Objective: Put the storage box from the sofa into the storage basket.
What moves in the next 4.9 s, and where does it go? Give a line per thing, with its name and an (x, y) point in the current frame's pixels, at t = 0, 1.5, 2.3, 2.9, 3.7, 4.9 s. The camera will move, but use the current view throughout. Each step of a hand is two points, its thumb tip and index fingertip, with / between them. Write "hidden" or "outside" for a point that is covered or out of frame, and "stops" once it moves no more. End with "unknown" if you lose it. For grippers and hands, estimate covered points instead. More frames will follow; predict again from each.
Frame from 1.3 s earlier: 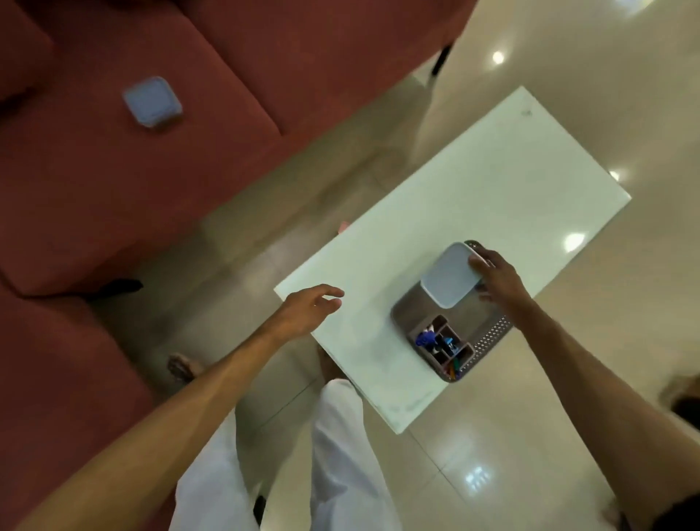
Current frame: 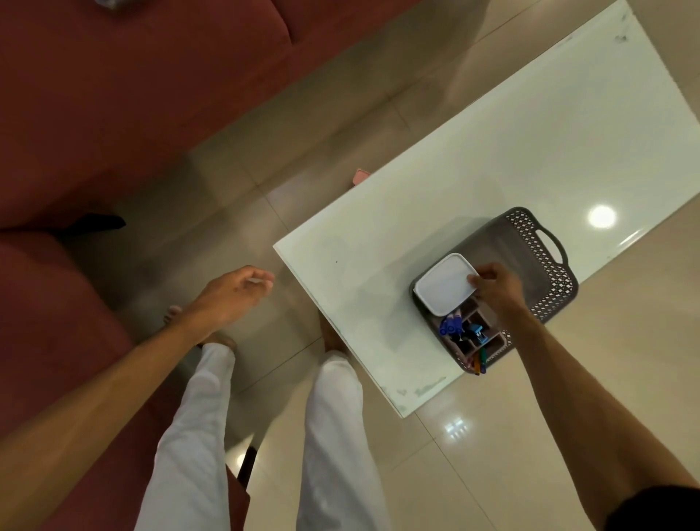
blue square storage box: (112, 2) (112, 2) (112, 2) outside (259, 78) (491, 273)
left hand: (271, 287)/(274, 281) (318, 276)/(315, 275) (105, 112)/(112, 112) outside (246, 47)/(247, 56) (373, 213)/(369, 218)
right hand: (474, 280)/(476, 277) (461, 290)/(465, 282) (278, 126)/(280, 127) (179, 7)/(173, 7) (285, 67)/(301, 82) (515, 296)/(523, 285)

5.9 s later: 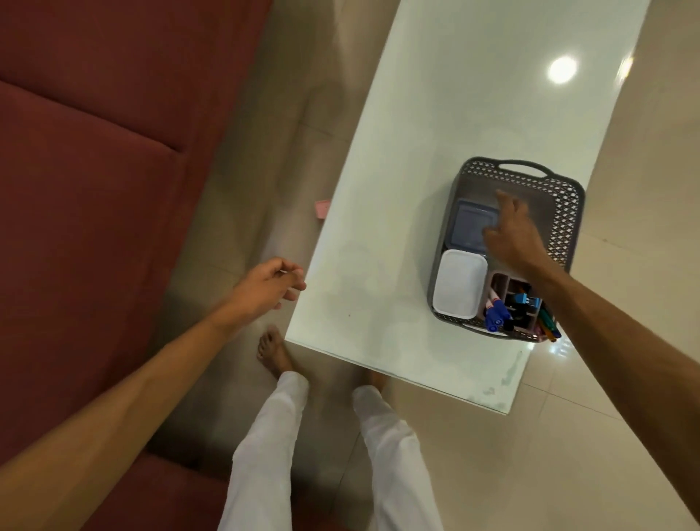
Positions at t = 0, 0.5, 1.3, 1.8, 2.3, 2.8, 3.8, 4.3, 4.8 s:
small pink lidded box: (323, 209) (323, 209) (329, 208) (296, 158) (402, 168) (517, 191) (477, 185) stops
left hand: (301, 269)/(304, 272) (272, 215)/(272, 220) (322, 221)/(321, 204) (301, 180)/(289, 162) (386, 204)/(380, 156) (388, 177)/(388, 170) (358, 230)/(357, 221) (338, 269)/(337, 260) (410, 325)/(423, 333)
right hand: (489, 233)/(497, 195) (365, 149)/(355, 127) (327, 148)/(323, 142) (303, 123)/(309, 118) (432, 156)/(430, 155) (534, 191)/(543, 199) (493, 219)/(487, 183) (524, 196)/(519, 179) (512, 160)/(510, 163)

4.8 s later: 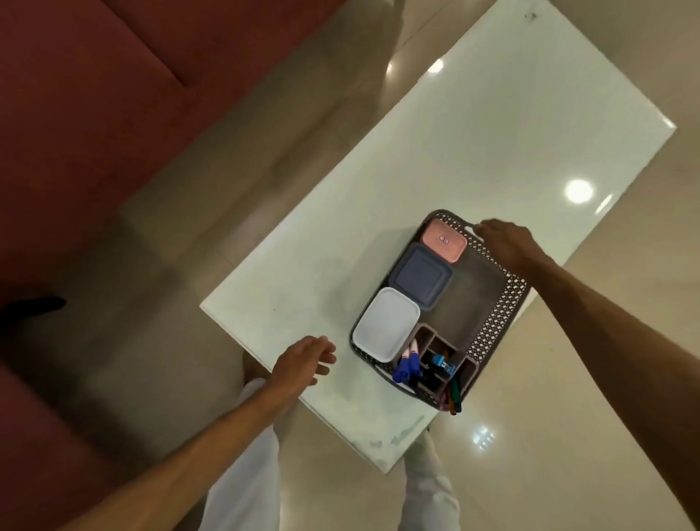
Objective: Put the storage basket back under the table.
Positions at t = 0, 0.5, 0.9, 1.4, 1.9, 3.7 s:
white rectangular lidded box: (386, 324) (401, 332) (432, 395) (492, 529) (474, 474) (375, 335)
blue square storage box: (421, 275) (444, 293) (475, 355) (526, 466) (500, 432) (397, 319)
small pink lidded box: (444, 240) (474, 266) (509, 330) (559, 435) (523, 409) (414, 309)
gray perforated storage basket: (442, 309) (445, 318) (467, 375) (520, 479) (502, 445) (397, 324)
left hand: (324, 341)/(333, 354) (360, 386)/(396, 386) (381, 458)/(420, 445) outside outside/(472, 507) (357, 375)/(359, 369)
right hand: (481, 227)/(481, 230) (536, 280)/(520, 274) (569, 345)/(556, 347) (617, 439)/(604, 441) (558, 402)/(556, 411) unknown

